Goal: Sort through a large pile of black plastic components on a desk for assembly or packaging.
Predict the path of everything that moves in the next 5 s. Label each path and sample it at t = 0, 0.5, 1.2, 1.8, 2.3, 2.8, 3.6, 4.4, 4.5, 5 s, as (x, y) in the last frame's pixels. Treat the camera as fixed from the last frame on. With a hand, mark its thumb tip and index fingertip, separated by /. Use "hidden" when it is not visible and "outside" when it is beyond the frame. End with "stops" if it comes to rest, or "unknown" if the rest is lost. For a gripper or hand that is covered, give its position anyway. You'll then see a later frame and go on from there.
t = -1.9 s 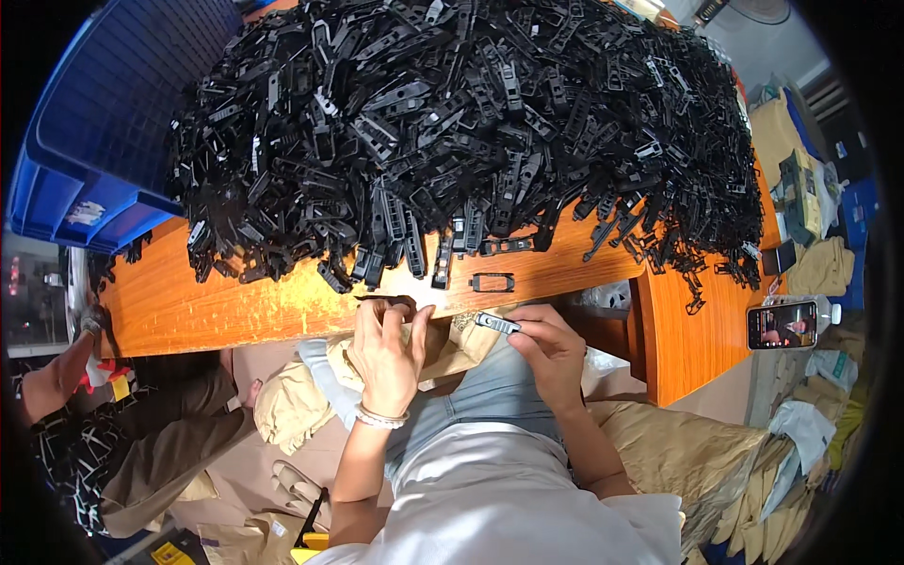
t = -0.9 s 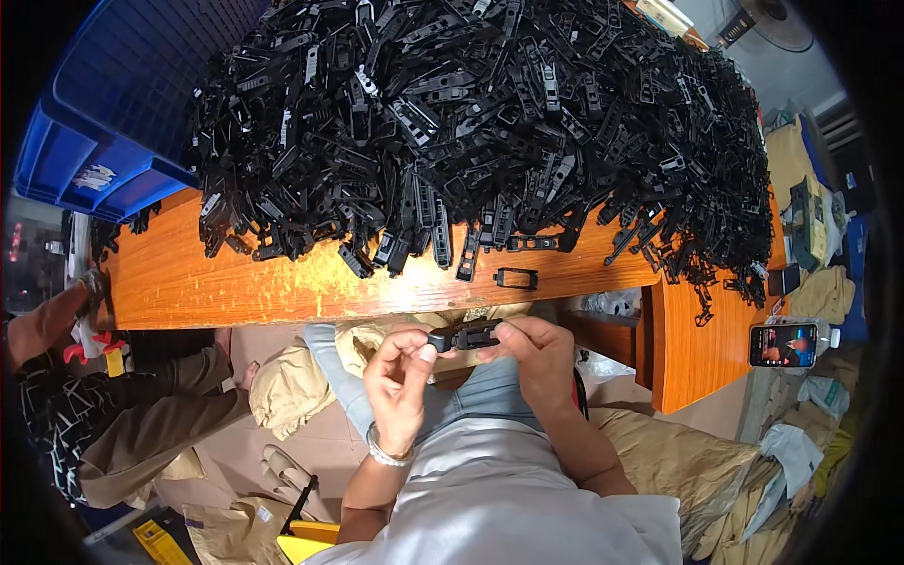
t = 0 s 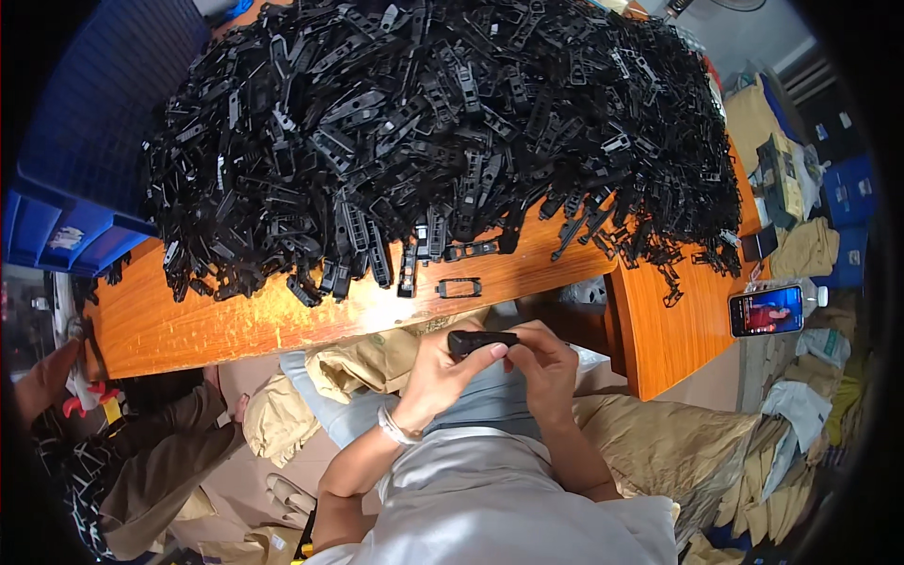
black plastic buckle assembly: (483, 342) (510, 339) (522, 328) (584, 303) (521, 320) (487, 336) (455, 352) hidden hidden hidden
black plastic cover strip: hidden hidden hidden hidden (497, 330) (451, 321) (449, 334) hidden hidden hidden
black plastic rectangular frame: (459, 288) (459, 288) (459, 288) (459, 288) (459, 288) (459, 288) (459, 288) (459, 288) (459, 288) (477, 292)
left hand: (500, 347)/(495, 354) (527, 356)/(526, 342) (507, 306)/(512, 333) (555, 246)/(546, 241) (510, 343)/(519, 303) (443, 314)/(464, 306) (453, 369)/(447, 320) (372, 326)/(374, 313) (410, 319)/(417, 303) (460, 311)/(463, 300)
right hand: (508, 349)/(504, 335) (532, 350)/(522, 323) (541, 331)/(527, 316) (605, 315)/(594, 301) (548, 319)/(537, 302) (507, 336)/(500, 319) (478, 356)/(475, 333) (445, 357)/(437, 341) (447, 357)/(439, 343) (673, 300)/(682, 301)

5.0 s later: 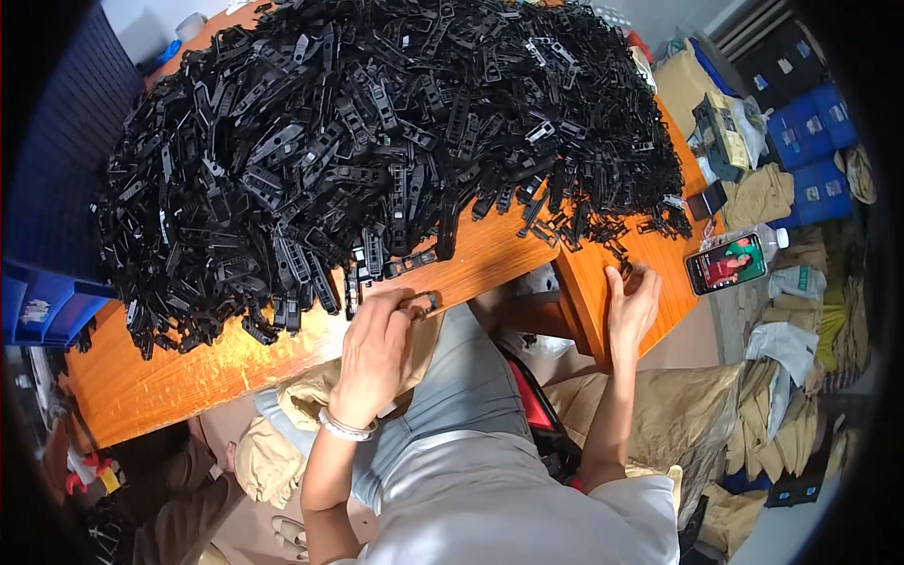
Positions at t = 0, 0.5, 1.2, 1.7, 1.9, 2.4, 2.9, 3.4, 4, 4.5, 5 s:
black plastic rectangular frame: (421, 302) (451, 341) (470, 329) (447, 305) (441, 308) (446, 317) (518, 291) (515, 285) (481, 310) (396, 363) hidden
small black plastic clip: (626, 271) (481, 337) hidden hidden hidden hidden hidden hidden hidden hidden hidden
black plastic slotted strip: (412, 261) (412, 261) (412, 261) (422, 293) (427, 302) hidden hidden hidden hidden hidden hidden
black plastic cover strip: hidden hidden hidden hidden hidden hidden hidden (499, 263) (473, 304) hidden hidden
left hand: (408, 324)/(409, 313) (451, 361)/(449, 327) (446, 321)/(448, 306) (409, 306)/(406, 304) (411, 311)/(422, 316) (458, 323)/(458, 316) (531, 225)/(533, 219) (484, 270)/(481, 254) (475, 330)/(465, 296) (374, 375)/(360, 359) (255, 335)/(254, 345)
right hand: (625, 271)/(635, 270) (484, 350)/(474, 340) (483, 346)/(478, 331) (466, 314)/(463, 302) (461, 314)/(461, 305) (467, 329)/(468, 311) (527, 296)/(525, 283) (528, 291)/(527, 274) (502, 311)/(498, 282) (426, 364)/(414, 344) (432, 364)/(419, 352)

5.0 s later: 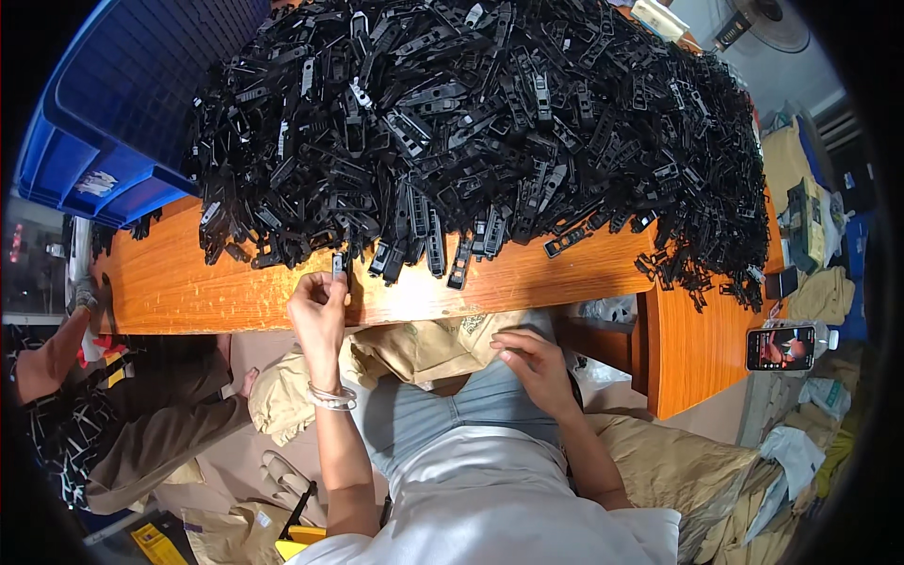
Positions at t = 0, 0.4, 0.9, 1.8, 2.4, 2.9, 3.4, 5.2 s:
black plastic rectangular frame: (340, 267) (327, 267) (481, 316) (555, 305) (585, 293) (551, 300) (536, 304) (505, 333)
small black plastic clip: hidden hidden (610, 272) (563, 316) hidden hidden hidden hidden
black plastic slotted strip: (568, 240) (568, 240) (568, 240) (568, 240) (575, 282) hidden hidden hidden
left hand: (341, 272)/(335, 282) (316, 279)/(318, 279) (469, 327)/(470, 283) (549, 310)/(555, 300) (554, 277)/(553, 286) (561, 309)/(560, 313) (492, 249)/(483, 249) (496, 349)/(493, 309)
right hand: (504, 355)/(496, 339) (551, 332)/(542, 322) (611, 285)/(617, 278) (561, 330)/(560, 311) (594, 304)/(592, 296) (566, 315)/(569, 302) (556, 312)/(553, 300) (521, 334)/(523, 306)

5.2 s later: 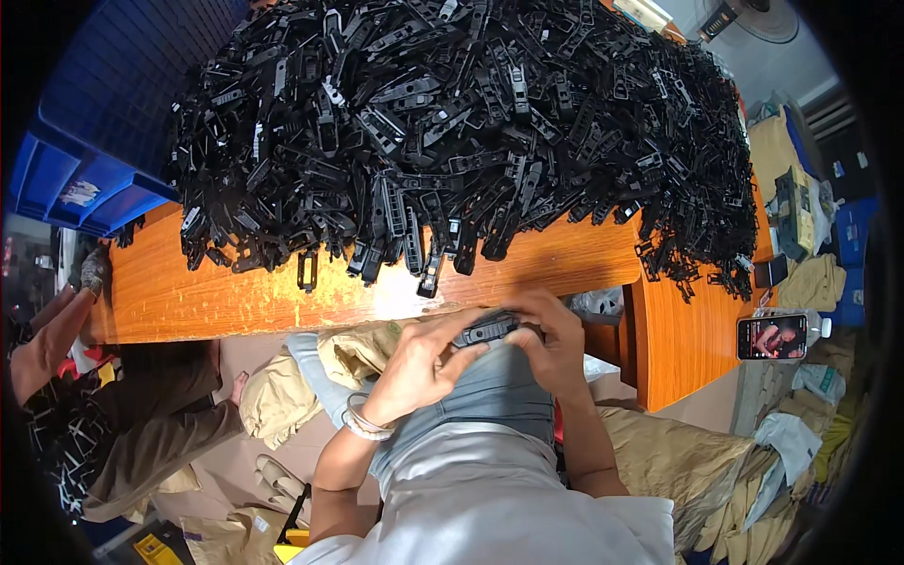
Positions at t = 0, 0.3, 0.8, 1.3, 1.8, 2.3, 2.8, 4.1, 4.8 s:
black plastic rectangular frame: (487, 331) (470, 354) hidden hidden hidden hidden hidden hidden hidden
black plastic rectangular frame: (308, 270) (308, 270) (302, 288) (468, 323) (509, 333) (554, 312) (541, 297) (490, 311) (454, 306)
small black plastic clip: hidden hidden hidden (633, 285) (522, 330) hidden hidden hidden hidden
left hand: (480, 347)/(475, 306) (454, 355)/(454, 328) (299, 293)/(292, 295) (465, 335)/(467, 304) (509, 350)/(512, 315) (506, 280)/(500, 264) (504, 301)/(500, 275) (452, 286)/(446, 282) (403, 264)/(396, 260)
right hand: (505, 331)/(506, 302) (496, 352)/(487, 333) (591, 307)/(592, 303) (643, 297)/(647, 291) (534, 329)/(534, 318) (562, 331)/(559, 321) (559, 303)/(555, 299) (514, 317)/(511, 309) (480, 316)/(480, 304)

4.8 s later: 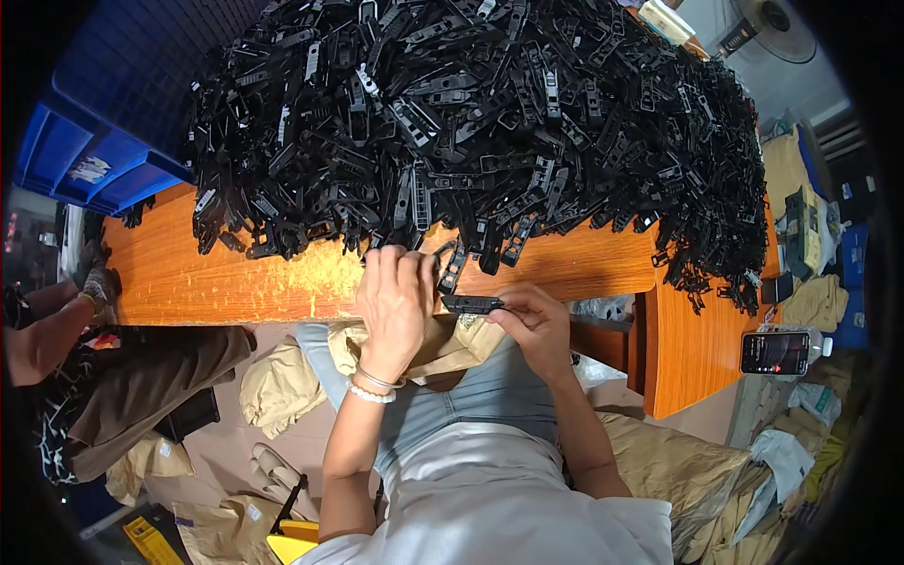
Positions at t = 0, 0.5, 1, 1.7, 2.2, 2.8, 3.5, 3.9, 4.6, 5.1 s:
black plastic rectangular frame: (472, 304) (470, 333) (474, 342) hidden hidden hidden hidden hidden hidden hidden
black plastic cover strip: hidden (456, 300) (470, 326) hidden hidden hidden hidden hidden hidden hidden
black plastic rectangular frame: hidden hidden hidden hidden (328, 252) (387, 292) (511, 341) (509, 306) (467, 326) (485, 319)
black plastic slotted strip: (453, 267) (453, 267) (453, 267) (453, 267) (453, 267) (453, 267) (453, 267) (433, 272) (459, 320) hidden
left hand: (424, 259)/(417, 255) (445, 298)/(448, 293) (472, 356)/(469, 314) (322, 252)/(317, 235) (330, 268)/(326, 256) (392, 303)/(359, 270) (497, 353)/(502, 324) (433, 300)/(424, 294) (471, 328)/(472, 326) (461, 292)/(460, 300)
right hand: (496, 315)/(496, 304) (498, 337)/(495, 325) (495, 346)/(495, 318) (481, 352)/(475, 337) (666, 307)/(666, 304) (656, 316)/(662, 310) (510, 349)/(507, 337) (524, 321)/(511, 321) (492, 341)/(494, 326) (499, 330)/(496, 311)

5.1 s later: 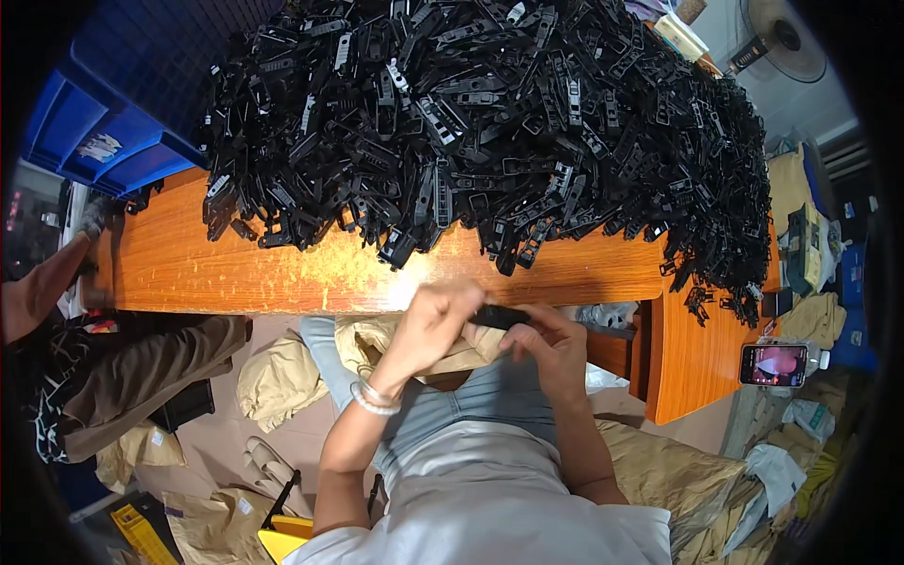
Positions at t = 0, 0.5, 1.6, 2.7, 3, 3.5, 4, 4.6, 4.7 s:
black plastic rectangular frame: (499, 318) (490, 305) (481, 336) hidden hidden hidden hidden hidden hidden
black plastic cover strip: hidden (434, 238) (474, 320) hidden hidden hidden hidden hidden hidden
black plastic rectangular frame: hidden hidden hidden hidden (303, 238) (470, 309) (522, 355) (545, 324) (547, 326)
left hand: (477, 291)/(475, 298) (429, 254)/(418, 230) (473, 351)/(466, 312) (307, 232)/(304, 218) (315, 239)/(293, 215) (458, 306)/(467, 269) (510, 338)/(539, 331) (465, 286)/(465, 274) (440, 250)/(439, 237)
right hand: (512, 330)/(509, 311) (507, 321)/(505, 300) (504, 336)/(500, 302) (568, 332)/(563, 329) (700, 318)/(703, 310) (660, 332)/(674, 318) (558, 356)/(543, 351) (554, 344)/(554, 329) (563, 338)/(558, 326)

